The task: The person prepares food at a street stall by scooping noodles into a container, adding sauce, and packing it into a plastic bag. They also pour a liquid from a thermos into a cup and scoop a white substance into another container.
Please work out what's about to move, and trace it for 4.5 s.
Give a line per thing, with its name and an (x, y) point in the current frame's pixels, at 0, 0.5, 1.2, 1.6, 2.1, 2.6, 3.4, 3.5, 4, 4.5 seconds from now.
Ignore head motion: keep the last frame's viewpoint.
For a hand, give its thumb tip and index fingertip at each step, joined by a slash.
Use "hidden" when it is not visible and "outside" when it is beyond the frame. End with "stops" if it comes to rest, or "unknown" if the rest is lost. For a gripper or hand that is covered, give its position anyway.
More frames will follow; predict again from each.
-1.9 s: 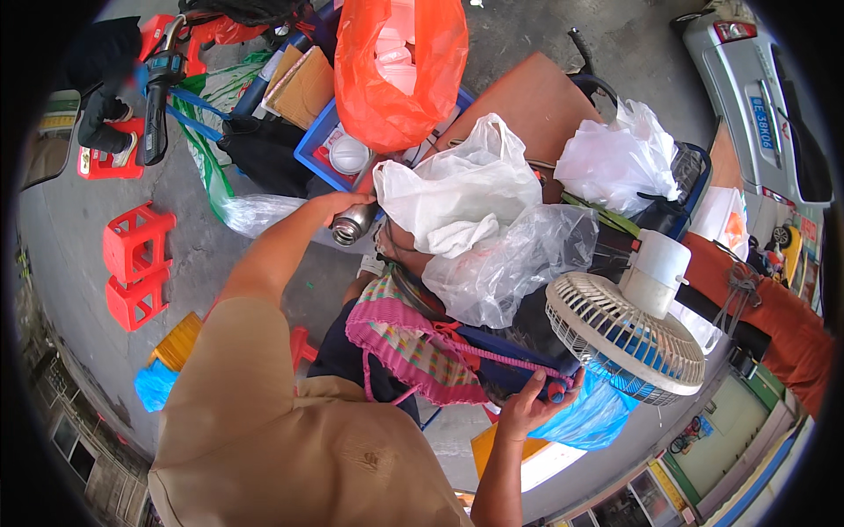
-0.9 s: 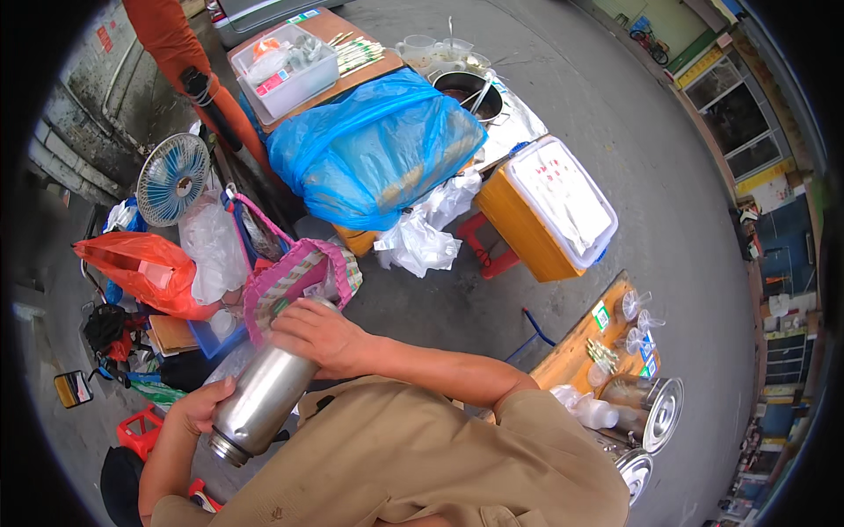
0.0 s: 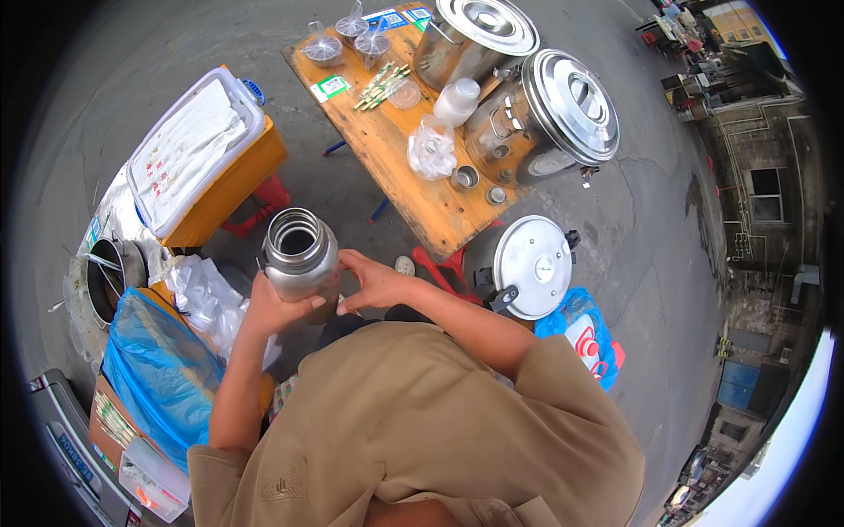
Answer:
stainless steel thermos: (302, 263) (333, 279) (341, 271) (324, 289) (314, 298) (316, 299) (316, 289) (314, 283) (295, 264) (297, 266)
small steel cup: (466, 177) (462, 176) (422, 201) (387, 217) (369, 226) (371, 227) (373, 214) (376, 207) (407, 122) hidden
left hand: (318, 305)/(305, 260) (348, 312)/(320, 262) (354, 291)/(332, 254) (339, 303)/(317, 270) (331, 310)/(307, 282) (333, 309)/(306, 282) (331, 305)/(302, 273) (328, 302)/(300, 267) (313, 289)/(280, 249) (316, 290)/(280, 254)
right hand: (343, 305)/(335, 250) (445, 189)/(474, 170) (413, 225)/(419, 187) (387, 245)/(379, 203) (373, 251)/(362, 211) (374, 251)/(366, 212) (377, 245)/(369, 200) (381, 239)/(372, 192) (427, 211)/(397, 130) (509, 257)/(379, 63)

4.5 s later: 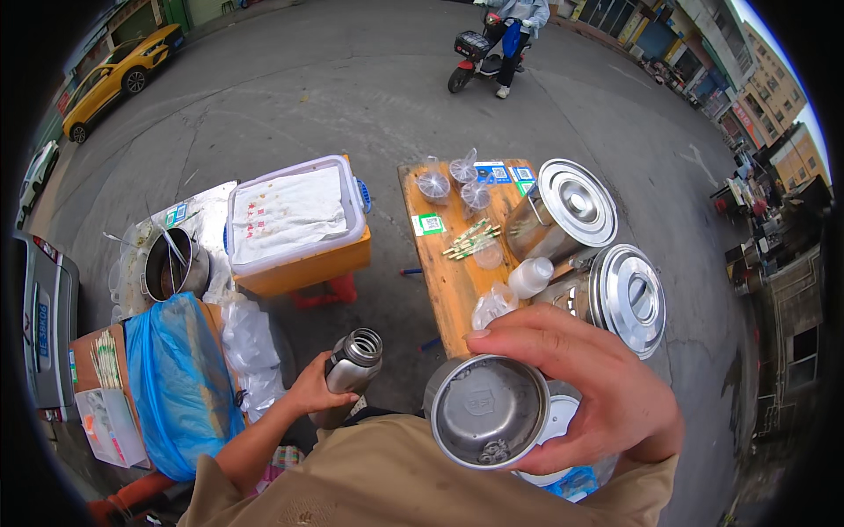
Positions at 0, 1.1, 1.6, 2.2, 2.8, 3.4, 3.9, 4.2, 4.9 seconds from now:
stainless steel thermos: (348, 373) (336, 372) (336, 371) (339, 370) (343, 369) (460, 349) (518, 367) (517, 371) (507, 367)
small steel cup: (487, 410) (409, 459) (420, 469) (437, 496) (535, 484) (564, 353) (518, 354) (518, 357) hidden
left hand: (356, 399)/(337, 356) (345, 397)/(323, 356) (346, 398)/(321, 354) (349, 396)/(328, 355) (355, 394)/(334, 352) (458, 375)/(457, 331) (505, 385)/(518, 344) (503, 387)/(516, 350) (412, 393)/(411, 368)
right hand: (506, 460)/(476, 344) (417, 474)/(414, 458) (436, 475)/(417, 462) (402, 491)/outside (463, 485)/(589, 511) (556, 374)/(577, 337) (510, 364)/(530, 349) (512, 366)/(531, 350) (459, 414)/(465, 413)

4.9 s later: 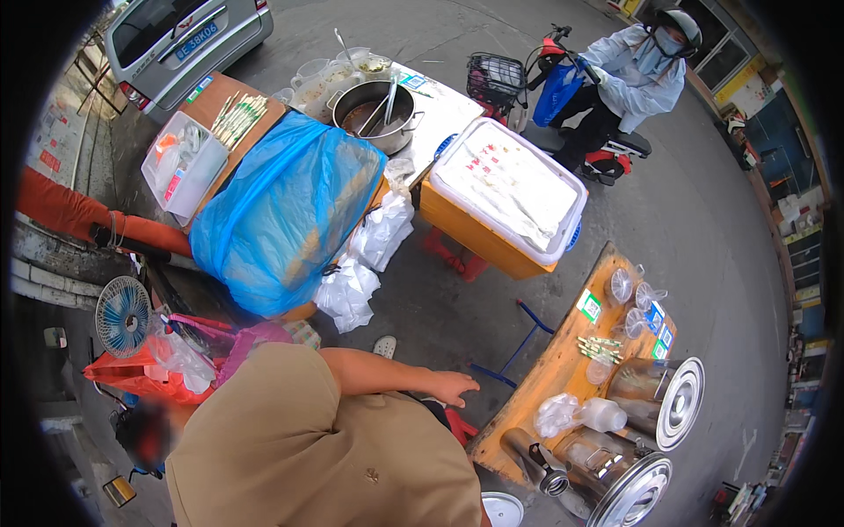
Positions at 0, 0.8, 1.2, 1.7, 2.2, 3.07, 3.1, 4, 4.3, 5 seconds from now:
blue plastic cover sheet: (287, 211) (281, 206) (249, 178) (243, 185) stops
pair of wooden chopsticks: hidden hidden (266, 268) (290, 282) hidden hidden hidden hidden hidden (297, 226)
white foam takeaway box: hidden hidden hidden hidden hidden hidden hidden (145, 391) (164, 448) (259, 361)
left hand: (459, 405)/(477, 388) (271, 280)/(265, 278) (191, 209)/(184, 212) (211, 309)/(218, 303) (165, 379)/(165, 377) (191, 366)/(190, 364) (194, 367)/(192, 366) (145, 409)/(143, 410) (158, 474)/(156, 475) (217, 371)/(214, 371)
right hand: (452, 442)/(455, 445) (364, 187)/(359, 185) (248, 100)/(245, 93) (296, 275)/(287, 279) (304, 256)/(308, 255) (159, 279)/(151, 269) (160, 279)/(151, 268) (314, 208)/(313, 206) (295, 212)/(295, 207) (295, 241)/(296, 241)

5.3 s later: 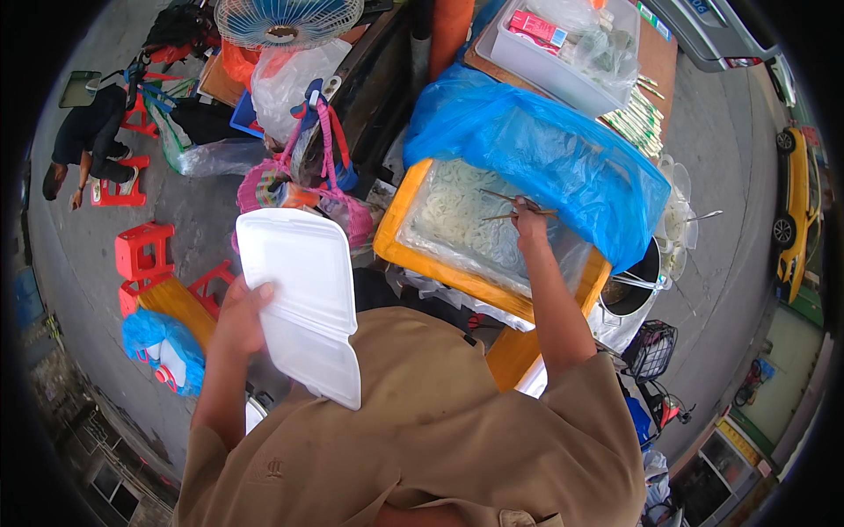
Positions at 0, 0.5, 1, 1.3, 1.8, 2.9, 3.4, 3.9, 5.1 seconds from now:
pair of wooden chopsticks: (517, 207) (507, 227) (586, 273) (601, 274) (550, 235) (606, 281) (597, 318) (571, 309) (522, 283)
white foam takeaway box: (303, 310) (322, 201) (460, 171) (480, 176) (464, 175) (497, 202) (539, 219) (536, 210) (529, 204)
portion of white noodles: (462, 208) (450, 208) (513, 228) (518, 197) (452, 203) (480, 225) (525, 230) (518, 220) (510, 211)
left hand: (268, 289)/(274, 259) (303, 202)/(310, 183) (450, 175)/(456, 167) (459, 161)/(473, 173) (398, 148)/(430, 160) (442, 169)/(469, 185) (470, 171)/(506, 188) (458, 168)/(505, 181) (441, 162)/(499, 174)
right hand: (509, 200)/(506, 198) (502, 214)/(498, 215) (591, 261)/(581, 259) (583, 251)/(578, 249) (553, 225)/(548, 225) (630, 284)/(625, 279) (603, 306)/(599, 297) (577, 307)/(572, 298) (513, 276)/(522, 269)

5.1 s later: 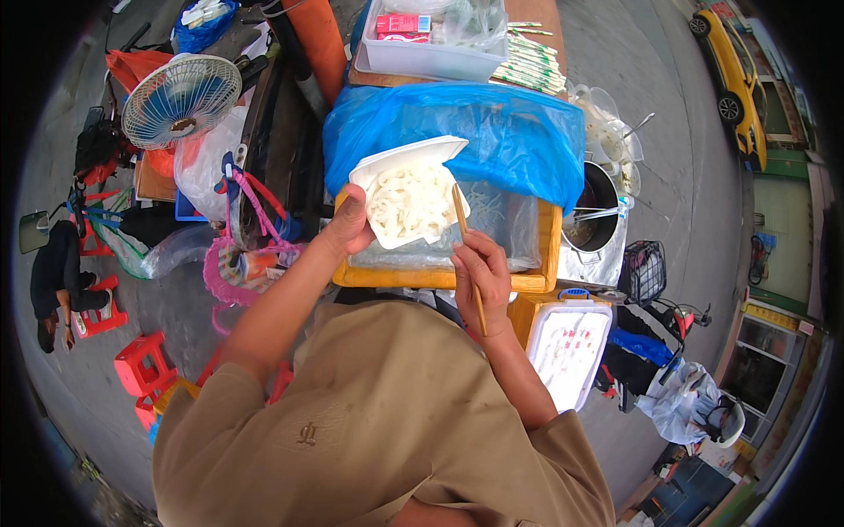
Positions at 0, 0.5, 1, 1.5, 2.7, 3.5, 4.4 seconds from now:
blue plastic cover sheet: (458, 128) (458, 128) (458, 128) (458, 128) (486, 127) (474, 219) (447, 201)
pair of wooden chopsticks: (470, 260) (484, 285) hidden hidden (399, 241) hidden hidden
white foam takeaway box: (409, 190) (384, 193) (340, 234) (420, 265) (568, 350) (576, 355) (576, 355)
left hand: (348, 185)/(413, 172) (352, 186)/(373, 173) (309, 219)/(332, 202) (408, 202)/(426, 227) (424, 143)/(447, 99) (382, 305)/(400, 308) (419, 316)/(435, 292)
right hand: (458, 257)/(461, 247) (471, 279)/(475, 269) (381, 230)/(375, 219) (436, 277)/(436, 245) (563, 357)/(577, 360) (547, 261)/(540, 250) (451, 271)/(448, 271)

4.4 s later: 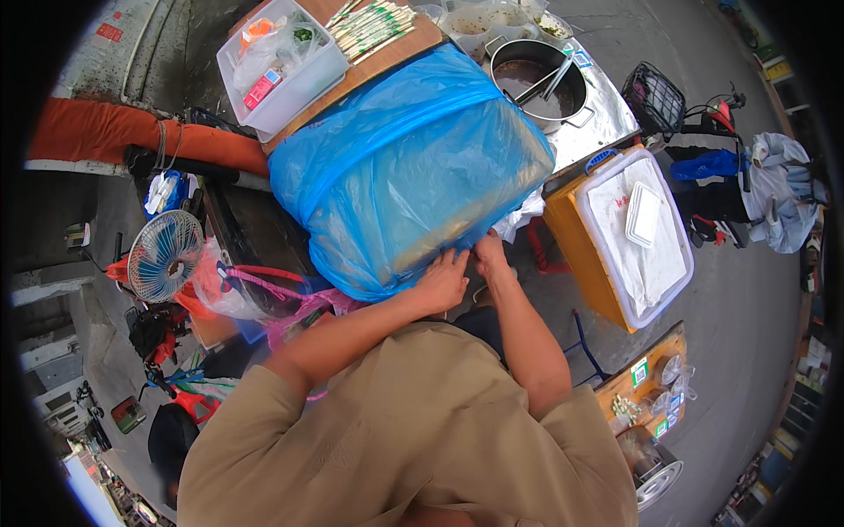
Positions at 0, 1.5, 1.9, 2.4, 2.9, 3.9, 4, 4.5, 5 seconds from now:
blue plastic cover sheet: (409, 171) (422, 154) stops
thin translucent plastic bag: hidden (474, 258) (513, 226) (613, 235) (663, 251) (654, 238) (642, 237) (676, 220) (663, 234)
left hand: (463, 281)/(462, 250) (469, 292)/(470, 280) (467, 291)/(466, 281) (557, 251)/(581, 232) (604, 244)/(600, 240) (622, 218)/(619, 215) (622, 216)/(621, 213) (612, 208)/(626, 206) (607, 200)/(607, 203)
right hand: (471, 224)/(470, 226) (489, 255)/(490, 254) (515, 215)/(518, 217) (576, 261)/(579, 259) (625, 263)/(628, 266) (596, 285)/(595, 288) (593, 294)/(597, 294) (635, 249)/(638, 245) (628, 270)/(623, 269)

